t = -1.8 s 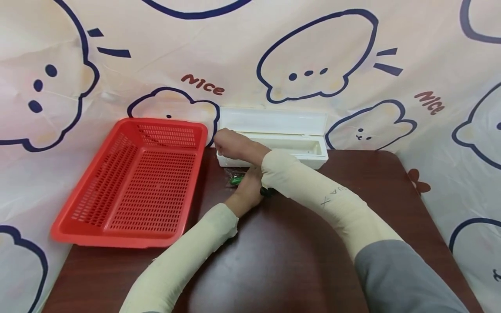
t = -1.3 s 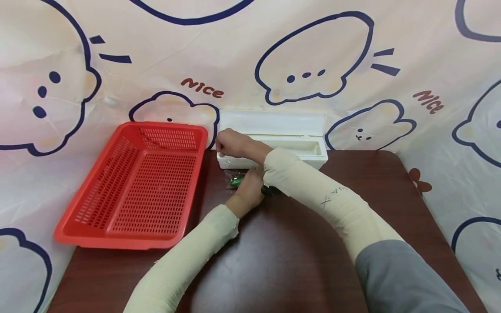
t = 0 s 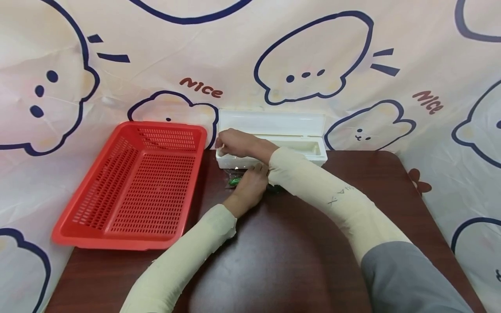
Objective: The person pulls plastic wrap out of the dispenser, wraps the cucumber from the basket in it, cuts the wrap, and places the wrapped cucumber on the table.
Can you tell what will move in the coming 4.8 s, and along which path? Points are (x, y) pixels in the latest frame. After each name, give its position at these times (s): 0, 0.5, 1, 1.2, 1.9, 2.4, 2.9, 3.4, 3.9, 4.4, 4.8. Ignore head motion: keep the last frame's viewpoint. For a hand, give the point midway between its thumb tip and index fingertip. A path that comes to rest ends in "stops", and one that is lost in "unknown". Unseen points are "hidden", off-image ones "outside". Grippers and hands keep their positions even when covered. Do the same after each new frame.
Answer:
left hand: (260, 178) (258, 179) (261, 177) (254, 171) (220, 163) (225, 165) (229, 169) (229, 173) (227, 165) (228, 165) (230, 174)
right hand: (215, 152) (289, 145) (307, 164) (303, 165) (291, 170) (298, 171) (299, 177) (302, 182) (305, 170) (305, 168) (303, 185)

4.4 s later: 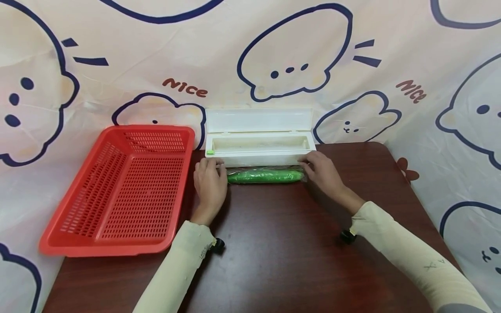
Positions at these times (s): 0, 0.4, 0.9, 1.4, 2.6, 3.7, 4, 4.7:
green cucumber: (264, 176) (263, 176) (262, 178) (262, 178) (261, 180) (255, 175) stops
clear plastic wrap sheet: (263, 172) (263, 174) (262, 177) (262, 178) (260, 180) (255, 175) stops
left hand: (217, 164) (220, 173) (222, 183) (228, 173) (263, 179) (255, 176) (253, 173) (250, 176)
right hand: (294, 164) (294, 180) (293, 183) (288, 175) (277, 178) (283, 177) (288, 165) (284, 178)

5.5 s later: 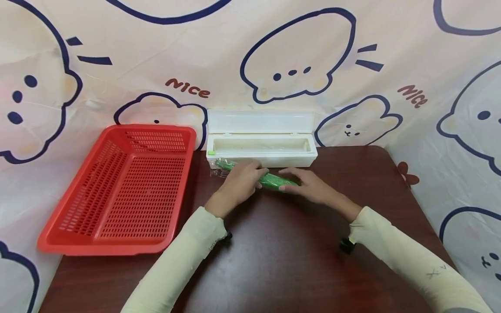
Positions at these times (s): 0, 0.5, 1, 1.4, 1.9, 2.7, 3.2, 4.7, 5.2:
green cucumber: (258, 177) (255, 179) (253, 180) (252, 173) (251, 169) (264, 168) (269, 163) (271, 160) (276, 169)
clear plastic wrap sheet: (255, 176) (253, 178) (251, 179) (250, 173) (249, 169) (264, 169) (269, 164) (270, 160) (275, 169)
left hand: (260, 178) (265, 186) (256, 179) (254, 173) (262, 170) (247, 166) (236, 160) (230, 157) (233, 157)
right hand: (274, 182) (269, 193) (271, 184) (276, 174) (279, 174) (296, 169) (297, 169) (300, 170) (303, 179)

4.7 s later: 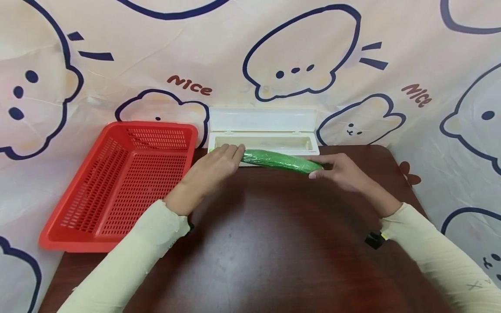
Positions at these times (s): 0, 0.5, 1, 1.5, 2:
green cucumber: (273, 159) (278, 167) (276, 162) (271, 175) hidden
clear plastic wrap sheet: (272, 159) (277, 167) (275, 163) (271, 175) hidden
left hand: (232, 155) (235, 155) (251, 156) (248, 177) unknown
right hand: (302, 169) (305, 178) (299, 166) (291, 176) unknown

